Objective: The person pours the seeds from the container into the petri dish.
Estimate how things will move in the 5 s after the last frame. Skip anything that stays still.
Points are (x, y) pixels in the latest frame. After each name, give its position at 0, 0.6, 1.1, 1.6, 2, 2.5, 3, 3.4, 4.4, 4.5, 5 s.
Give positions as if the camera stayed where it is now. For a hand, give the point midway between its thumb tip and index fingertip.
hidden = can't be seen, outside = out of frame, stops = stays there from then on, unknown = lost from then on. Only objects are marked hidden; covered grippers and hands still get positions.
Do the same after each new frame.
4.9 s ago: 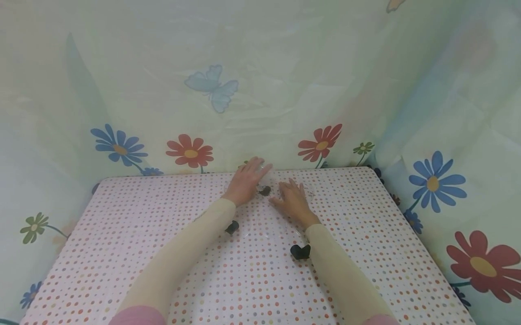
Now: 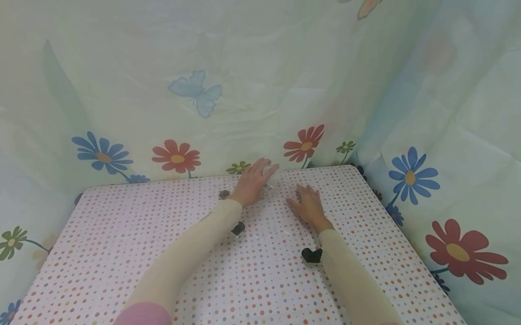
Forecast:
clear plastic seed container: (265, 178) (270, 177) (272, 177) (276, 179) (278, 179) (281, 180) (284, 181) (286, 181) stops
left hand: (281, 176) (285, 175) (288, 176) (291, 176) (293, 176) (297, 181) (300, 182) (301, 183) (304, 184) stops

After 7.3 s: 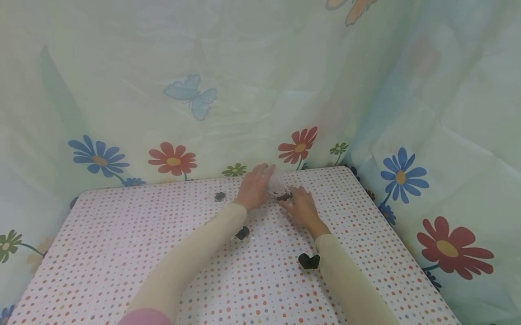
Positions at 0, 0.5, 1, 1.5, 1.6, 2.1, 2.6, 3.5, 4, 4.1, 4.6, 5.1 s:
clear plastic seed container: (270, 182) (266, 183) (259, 182) (250, 181) (250, 180) (248, 181) (244, 180) (225, 181) (216, 183) (215, 183) (206, 185) (195, 187)
left hand: (283, 179) (279, 179) (272, 178) (262, 177) (260, 176) (256, 177) (250, 179) (234, 180) (226, 181) (224, 181) (215, 182) (206, 184)
right hand: (296, 195) (293, 194) (286, 193) (281, 193) (281, 193) (279, 194) (275, 194) (267, 195) (263, 196) (263, 196) (260, 196) (258, 197)

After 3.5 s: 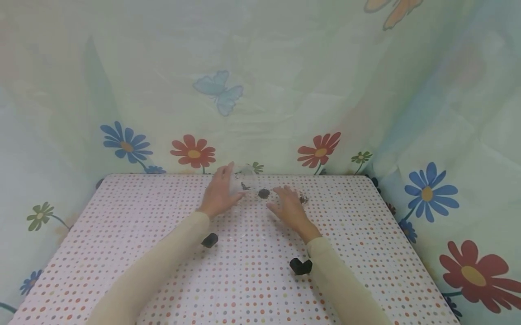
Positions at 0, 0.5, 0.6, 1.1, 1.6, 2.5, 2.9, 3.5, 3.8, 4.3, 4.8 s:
clear plastic seed container: (241, 179) (233, 179) (231, 179) (223, 180) (211, 181) (202, 184) (202, 185) (200, 187) stops
left hand: (250, 178) (242, 179) (241, 178) (232, 178) (222, 180) (212, 183) (209, 184) (204, 187) stops
right hand: (282, 196) (278, 197) (278, 197) (275, 197) (273, 198) stops

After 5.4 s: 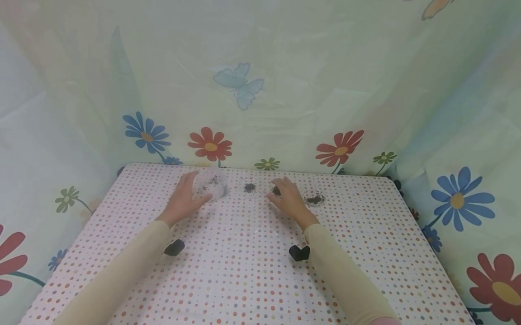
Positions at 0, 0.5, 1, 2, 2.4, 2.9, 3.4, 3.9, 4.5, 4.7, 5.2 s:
left hand: (216, 182) (223, 185) (232, 191) (245, 201) (248, 204) (255, 209) (260, 215) (262, 218) stops

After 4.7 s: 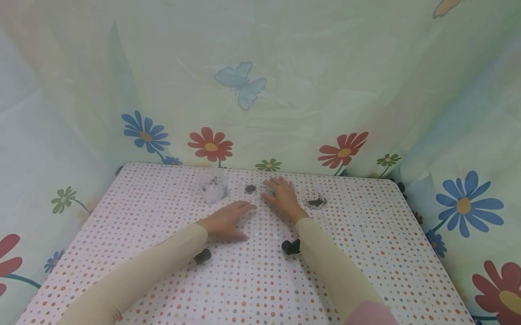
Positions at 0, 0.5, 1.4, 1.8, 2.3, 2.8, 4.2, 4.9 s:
left hand: (264, 222) (263, 221) (262, 211) (263, 206) (265, 202) (265, 198) (268, 194) (269, 191)
right hand: (274, 187) (274, 187) (277, 187) (283, 187) (287, 188) stops

